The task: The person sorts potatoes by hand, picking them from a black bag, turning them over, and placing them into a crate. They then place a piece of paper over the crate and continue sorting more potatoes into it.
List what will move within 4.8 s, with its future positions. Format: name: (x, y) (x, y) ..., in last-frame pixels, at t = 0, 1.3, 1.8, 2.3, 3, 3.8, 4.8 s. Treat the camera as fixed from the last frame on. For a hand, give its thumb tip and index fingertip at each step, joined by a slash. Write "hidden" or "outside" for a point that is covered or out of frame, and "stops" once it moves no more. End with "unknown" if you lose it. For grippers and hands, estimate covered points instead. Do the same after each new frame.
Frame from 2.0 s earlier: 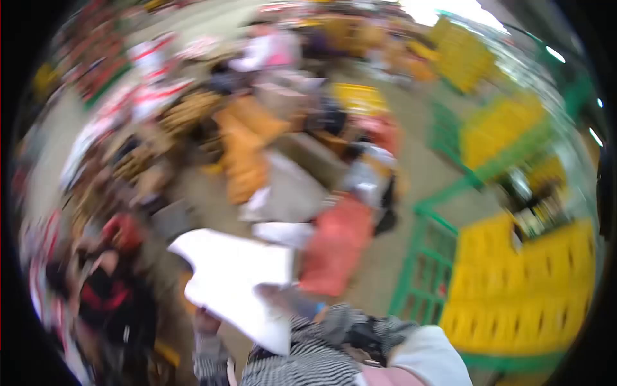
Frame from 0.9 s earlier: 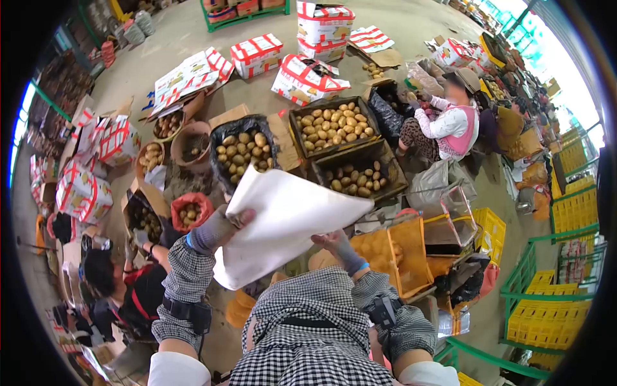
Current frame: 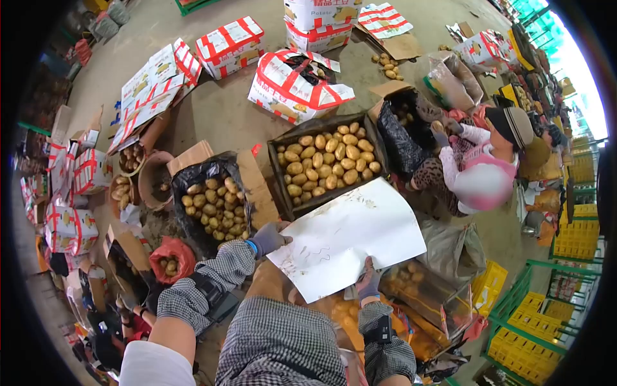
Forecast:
white paper sheet: (347, 238) (326, 159) stops
left hand: (293, 239)/(292, 225) (270, 165)/(272, 167) (275, 157)/(273, 152) (287, 193)/(284, 193) (278, 162)/(267, 157) (275, 164)/(265, 159) (274, 173)/(270, 168)
right hand: (368, 257)/(369, 254) (302, 207)/(299, 213) (301, 210)/(301, 212) (292, 216)/(291, 219) (383, 146)/(395, 149) (364, 120)/(366, 118) (285, 168)/(295, 169)

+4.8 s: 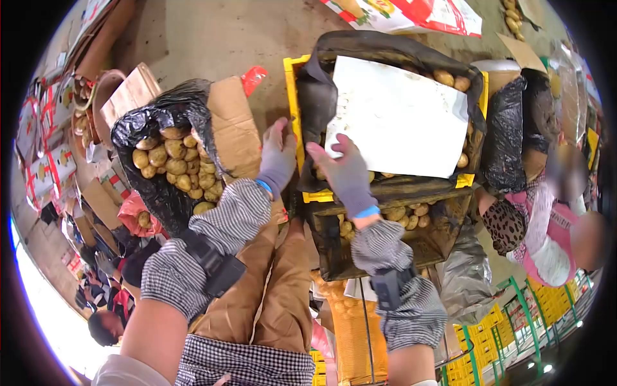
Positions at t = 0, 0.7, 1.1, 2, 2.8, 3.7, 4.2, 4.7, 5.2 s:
black fabric drawstring liner: (390, 114) (387, 117) (400, 120) (387, 119) (407, 158) (404, 143) (414, 130) (417, 123) (414, 131)
left hand: (290, 137)/(283, 121) (343, 140)/(348, 149) (330, 126)/(339, 133) (357, 144)/(352, 154) (457, 130)/(450, 129) (446, 126)/(437, 124) (423, 128)/(414, 124) (491, 129)/(486, 129) (419, 150)/(403, 152)
right hand: (314, 149)/(335, 143) (329, 152)/(337, 156) (349, 163)/(344, 165) (472, 141)/(469, 147) (463, 146)/(462, 142) (442, 146)/(434, 142) (378, 153)/(372, 158) (428, 169)/(420, 162) (474, 145)/(465, 153)

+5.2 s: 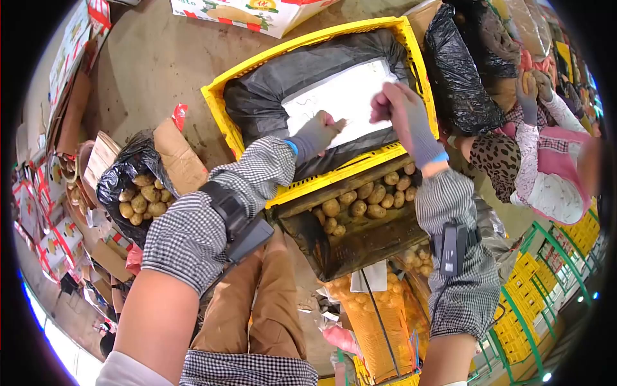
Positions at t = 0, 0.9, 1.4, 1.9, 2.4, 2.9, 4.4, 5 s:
left hand: (344, 119)/(332, 128) (338, 125)/(334, 138) (302, 120)/(299, 115) (349, 104)/(341, 109) (348, 114)/(340, 117) (344, 107)/(338, 112) (320, 109)/(322, 103) (340, 125)/(349, 113)
right hand: (385, 85)/(381, 98) (335, 131)/(356, 117) (359, 140)/(351, 147) (383, 115)/(382, 121) (408, 106)/(409, 108) (444, 145)/(450, 146) (341, 117)/(333, 119) (344, 121)/(344, 116)

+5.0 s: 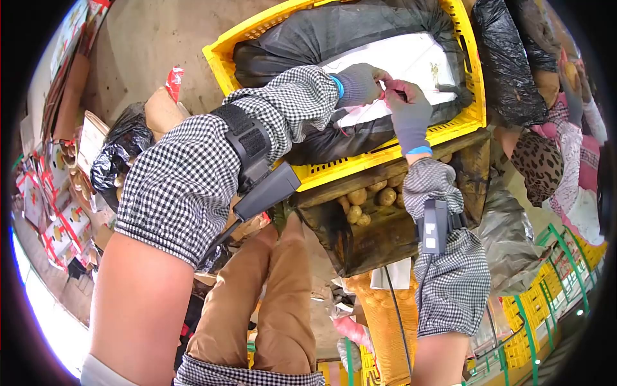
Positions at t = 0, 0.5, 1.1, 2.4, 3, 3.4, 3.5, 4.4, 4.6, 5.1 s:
small gray stool: hidden hidden hidden (212, 327) (212, 327) (240, 285) (240, 285) (237, 291) (235, 284) (235, 270)
left hand: (383, 98)/(392, 84) (382, 79)/(381, 80) (290, 58)/(288, 32) (186, 348)/(180, 341) (152, 333)/(146, 324) (156, 272)/(153, 262) (154, 269)/(152, 260) (141, 256)/(142, 247) (126, 249)/(125, 241) (141, 254)/(139, 245)
right hand: (387, 93)/(386, 87) (387, 76)/(392, 71) (440, 91)/(466, 85) (300, 320)/(302, 305) (253, 295)/(250, 286) (265, 258)/(266, 256) (264, 263)/(265, 260) (266, 302)/(264, 301) (267, 264)/(268, 263) (268, 242)/(270, 241)

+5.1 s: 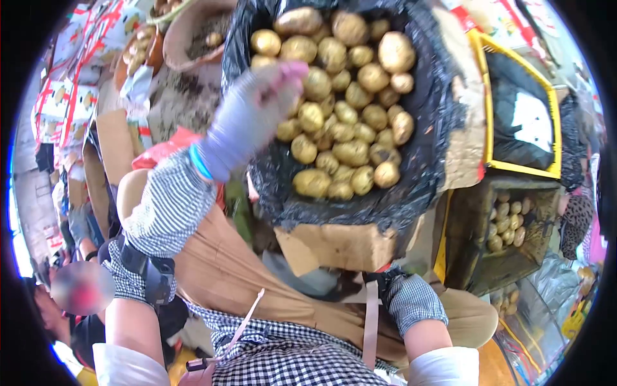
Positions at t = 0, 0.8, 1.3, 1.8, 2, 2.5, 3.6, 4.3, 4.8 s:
cardboard box of potatoes lined with black bag: (339, 114) (330, 115) (334, 172) (342, 145) stops
large round potato: (299, 50) (299, 50) (299, 50) (319, 77) (337, 95) (414, 245) (392, 257) (502, 237) hidden
large oval potato: (316, 83) (316, 83) (316, 83) (316, 83) (316, 83) (316, 83) (316, 83) (318, 110) (352, 126)
left hand: (302, 86)/(304, 76) (370, 248)/(363, 213) (311, 289)/(312, 269) (316, 94)/(310, 62) (340, 101)/(324, 85) (401, 306)/(425, 239) (377, 316)/(406, 252) (344, 149)/(329, 125) (365, 161)/(360, 129)
right hand: (357, 256)/(357, 256) (369, 241)/(378, 215) (321, 292)/(336, 276) (382, 252)/(390, 233) (392, 246)/(398, 226) (394, 277)/(442, 237) (386, 284)/(432, 251) (516, 239)/(513, 231) (484, 268)/(483, 238)

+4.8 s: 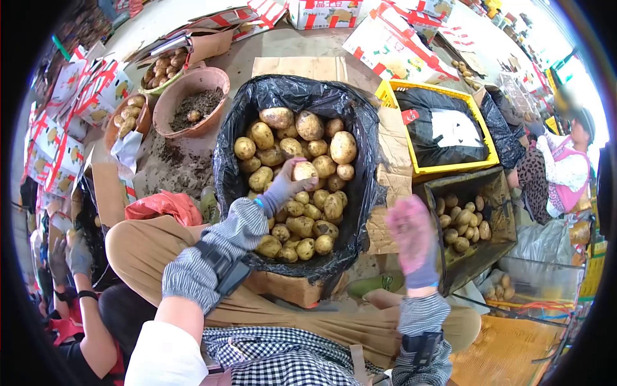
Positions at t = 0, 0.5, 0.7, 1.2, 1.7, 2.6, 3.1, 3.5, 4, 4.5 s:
large oval potato: (305, 174) (356, 229) (356, 236) (348, 228) (351, 232) (332, 197) (344, 226) (344, 227) (386, 213) hidden
left hand: (314, 179)/(308, 163) (347, 243)/(346, 199) (333, 237)/(347, 209) (337, 237)/(337, 198) (342, 232)/(347, 206) (325, 200)/(332, 174) (326, 221)/(329, 194) (314, 201)/(338, 218) (336, 227)/(332, 236) (248, 154)/(251, 136)
right hand: (416, 208)/(410, 197) (369, 230)/(363, 215) (363, 232)/(362, 214) (353, 237)/(366, 207) (338, 245)/(361, 207) (355, 216)/(349, 200) (334, 241)/(365, 194) (373, 222)/(357, 207) (381, 210)/(385, 200) (446, 203)/(437, 194)

